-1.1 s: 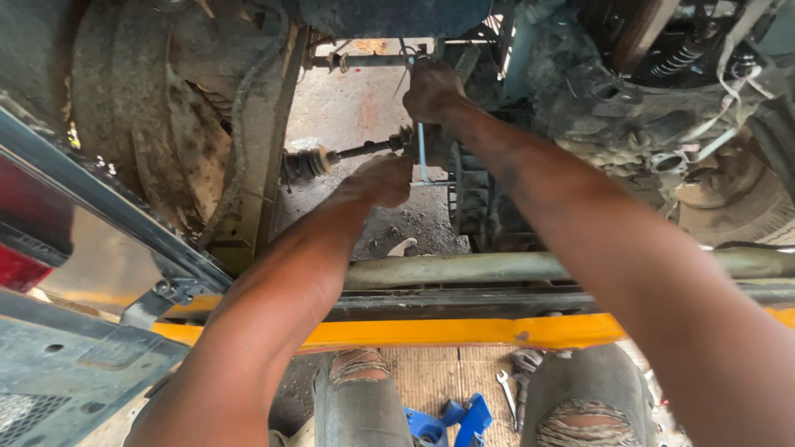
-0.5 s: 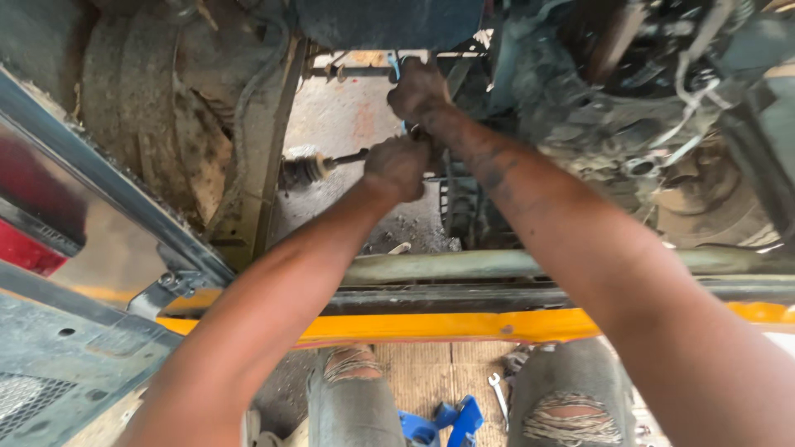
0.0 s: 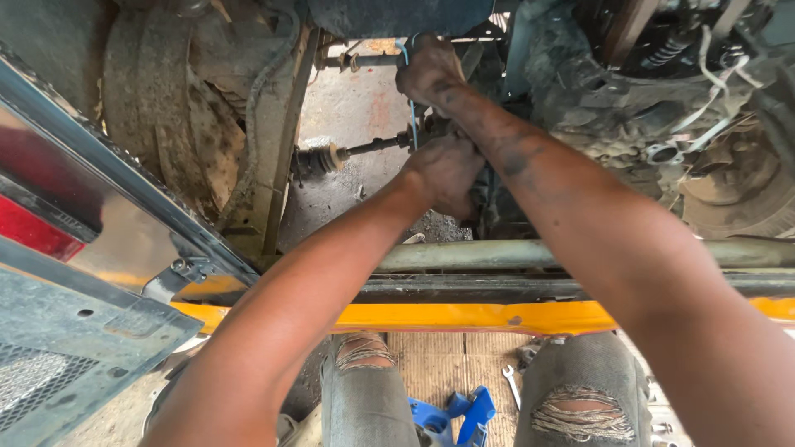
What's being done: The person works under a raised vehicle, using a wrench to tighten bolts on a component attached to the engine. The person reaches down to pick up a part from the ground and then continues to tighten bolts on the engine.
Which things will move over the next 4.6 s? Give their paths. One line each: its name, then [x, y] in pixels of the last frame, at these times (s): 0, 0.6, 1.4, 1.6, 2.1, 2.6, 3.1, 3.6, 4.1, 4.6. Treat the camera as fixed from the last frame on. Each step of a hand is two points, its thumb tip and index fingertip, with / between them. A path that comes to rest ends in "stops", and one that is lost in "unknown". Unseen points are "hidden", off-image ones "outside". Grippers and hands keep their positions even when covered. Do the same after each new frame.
long silver wrench: [411, 112] [416, 122] [441, 131] [426, 126] [429, 109] [418, 111] [419, 111] [447, 125] [442, 107] [408, 117]
left hand: [459, 208]/[463, 171] [459, 197]/[463, 170] [418, 180]/[411, 165] [414, 180]/[412, 170] [417, 172]/[416, 158] [469, 206]/[482, 152] [473, 192]/[480, 162] [475, 176]/[477, 148] [447, 169]/[435, 155] [409, 142]/[385, 133]
right hand: [400, 71]/[416, 56] [416, 124]/[421, 111] [440, 101]/[441, 82] [425, 87]/[432, 71] [426, 65]/[433, 55] [415, 66]/[415, 51] [419, 68]/[419, 56] [444, 127]/[443, 118] [460, 85]/[438, 65] [409, 97]/[408, 80]

